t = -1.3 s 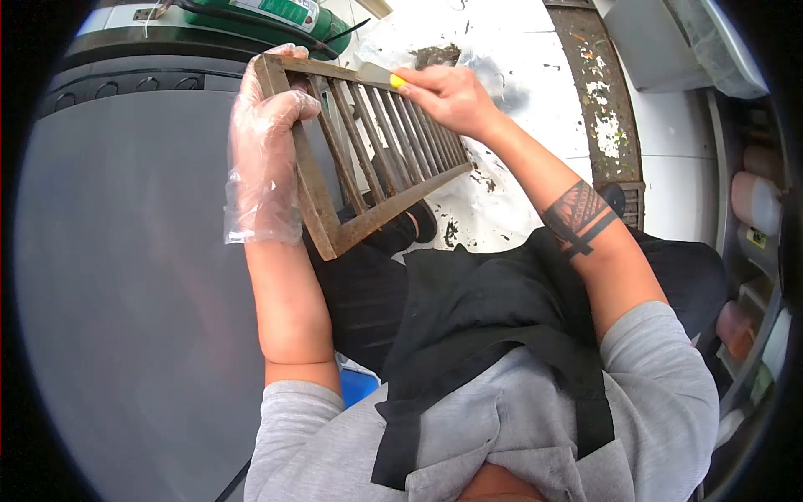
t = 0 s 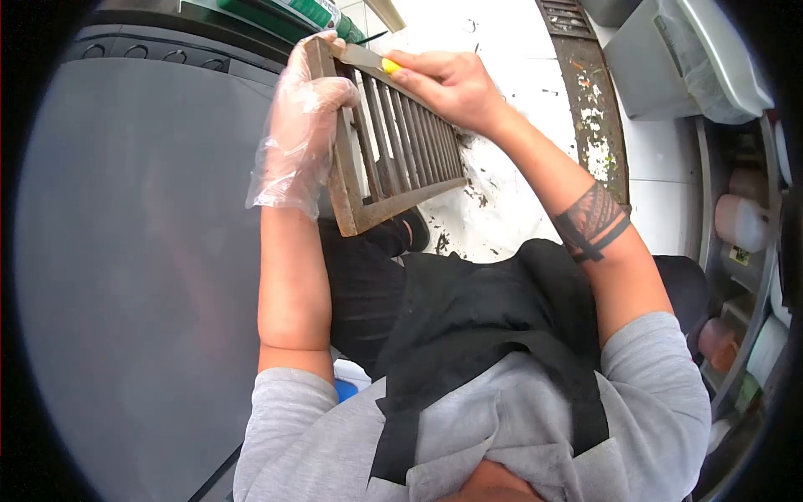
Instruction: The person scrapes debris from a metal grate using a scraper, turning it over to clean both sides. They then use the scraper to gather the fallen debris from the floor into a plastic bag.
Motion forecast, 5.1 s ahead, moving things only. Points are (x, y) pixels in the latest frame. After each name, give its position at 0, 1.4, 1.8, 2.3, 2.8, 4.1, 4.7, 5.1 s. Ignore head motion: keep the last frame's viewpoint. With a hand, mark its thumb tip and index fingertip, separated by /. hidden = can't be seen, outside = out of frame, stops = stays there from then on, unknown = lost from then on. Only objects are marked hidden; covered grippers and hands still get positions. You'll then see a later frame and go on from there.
rusty metal drain grate: (389, 136) (400, 149) (412, 151) (427, 225) (470, 310) (389, 403) (451, 417) (420, 406)
yellow-handled scraper: (386, 65) (386, 64) (471, 146) (511, 193) (576, 191) (638, 115) (637, 62) (579, 59)
left hand: (349, 82)/(343, 36) (372, 77)/(368, 36) (374, 94)/(377, 60) (375, 208)/(361, 133) (395, 332)/(386, 232) unknown
right hand: (396, 72)/(388, 52) (396, 69)/(396, 52) (474, 46)/(479, 49) (518, 200)/(523, 207) (589, 202)/(591, 206) (611, 172)/(614, 152) (622, 82)/(627, 57) (579, 76)/(569, 77)

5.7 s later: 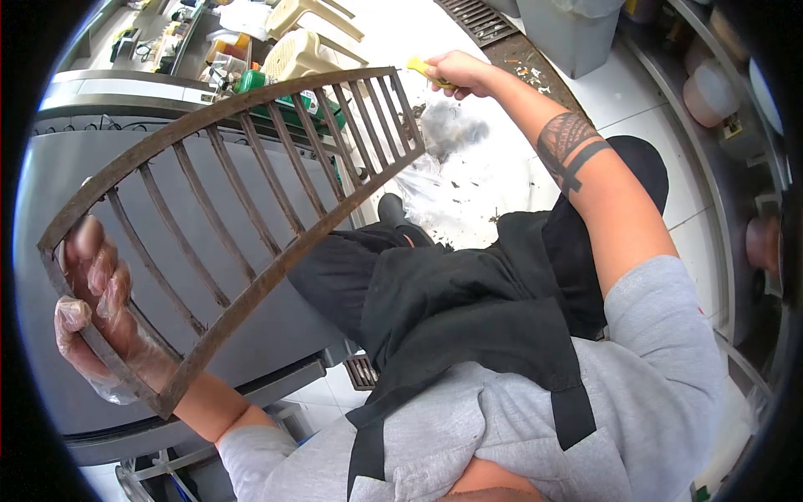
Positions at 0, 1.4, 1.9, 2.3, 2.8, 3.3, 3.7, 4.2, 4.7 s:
rusty metal drain grate: (251, 182) (371, 167) (374, 168) (370, 164) (377, 161) (410, 151) (402, 158) stops
yellow-handled scraper: (417, 65) (448, 169) (457, 177) (463, 183) (525, 131) (524, 134) (518, 132) (515, 117) (512, 114)
left hand: (92, 312)/(80, 217) (316, 256)/(354, 223) (343, 235)/(350, 226) (299, 225)/(321, 200) (258, 117)/(266, 117) (302, 170)/(320, 155) (299, 185)/(312, 170) (307, 187)/(313, 181) (305, 188)/(314, 180)
right hand: (428, 69)/(421, 71) (464, 167)/(454, 168) (481, 198)/(480, 196) (471, 179)/(477, 181) (528, 124)/(533, 133) (531, 128)/(537, 137) (525, 123)/(530, 126) (520, 114)/(529, 114) (516, 113)/(524, 114)

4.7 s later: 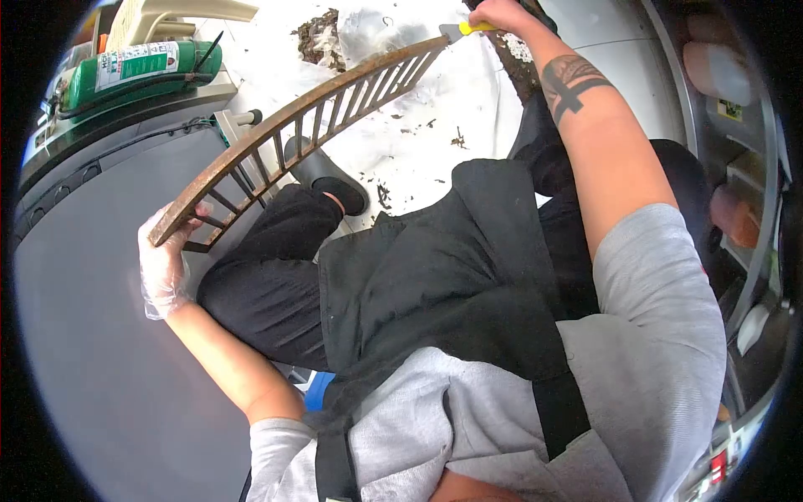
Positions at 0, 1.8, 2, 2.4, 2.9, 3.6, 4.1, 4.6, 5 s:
rusty metal drain grate: (311, 123) hidden (68, 242) (121, 56) (316, 54) (358, 120) (346, 100) (348, 119) (337, 91)
yellow-handled scraper: (464, 29) hidden hidden hidden (251, 185) (387, 5) (203, 175) (173, 230) outside

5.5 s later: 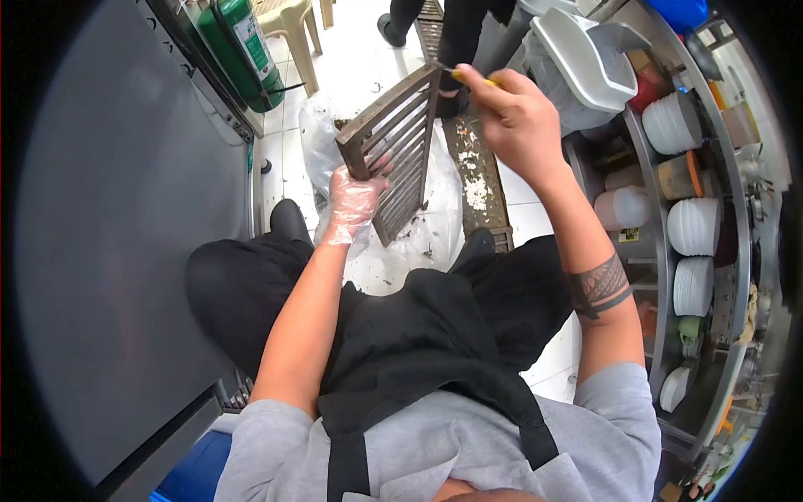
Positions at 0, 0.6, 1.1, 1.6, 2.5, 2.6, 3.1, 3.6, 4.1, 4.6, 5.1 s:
rusty metal drain grate: (401, 151) (409, 157) (417, 166) (448, 184) (444, 181) (456, 183) (498, 107) (566, 151) (579, 173) (615, 180) (553, 164)
yellow-handled scraper: (459, 75) (468, 114) (502, 132) (506, 157) hidden hidden hidden hidden (647, 220) hidden hidden
left hand: (382, 179)/(382, 155) (391, 185)/(392, 163) (401, 186)/(401, 155) (446, 130)/(430, 117) (426, 116)/(419, 100) (436, 123)/(432, 103) outside (648, 65)/(640, 46) (604, 140)/(598, 132) (631, 166)/(628, 160) (576, 100)/(573, 95)
right hand: (484, 98)/(463, 72) (480, 135)/(458, 109) (516, 151)/(511, 126) (520, 166)/(513, 156) (544, 142)/(539, 142) (556, 140)/(552, 142) (609, 130)/(599, 136) (655, 172)/(645, 168) (659, 202)/(650, 198) (650, 173)/(642, 171) (653, 177)/(644, 178)

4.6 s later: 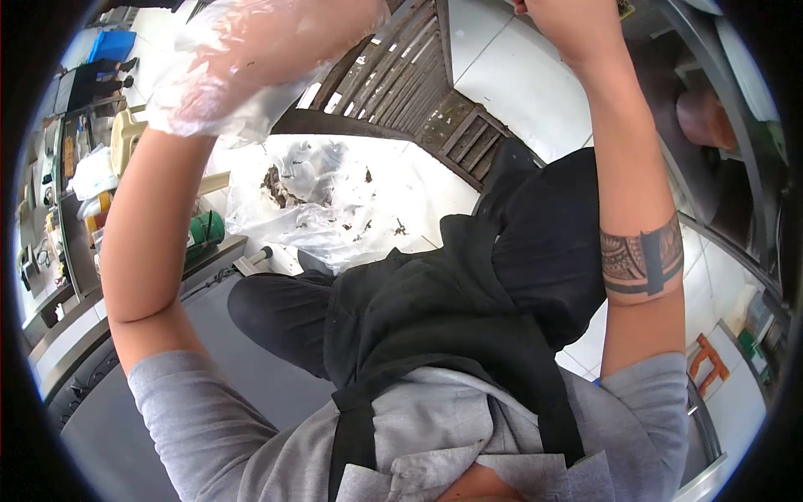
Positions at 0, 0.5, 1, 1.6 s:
rusty metal drain grate: (389, 78) (377, 73) (367, 76) (364, 74)
left hand: (383, 5)/outside outside (259, 11)/(256, 0) (262, 19)/(264, 13)

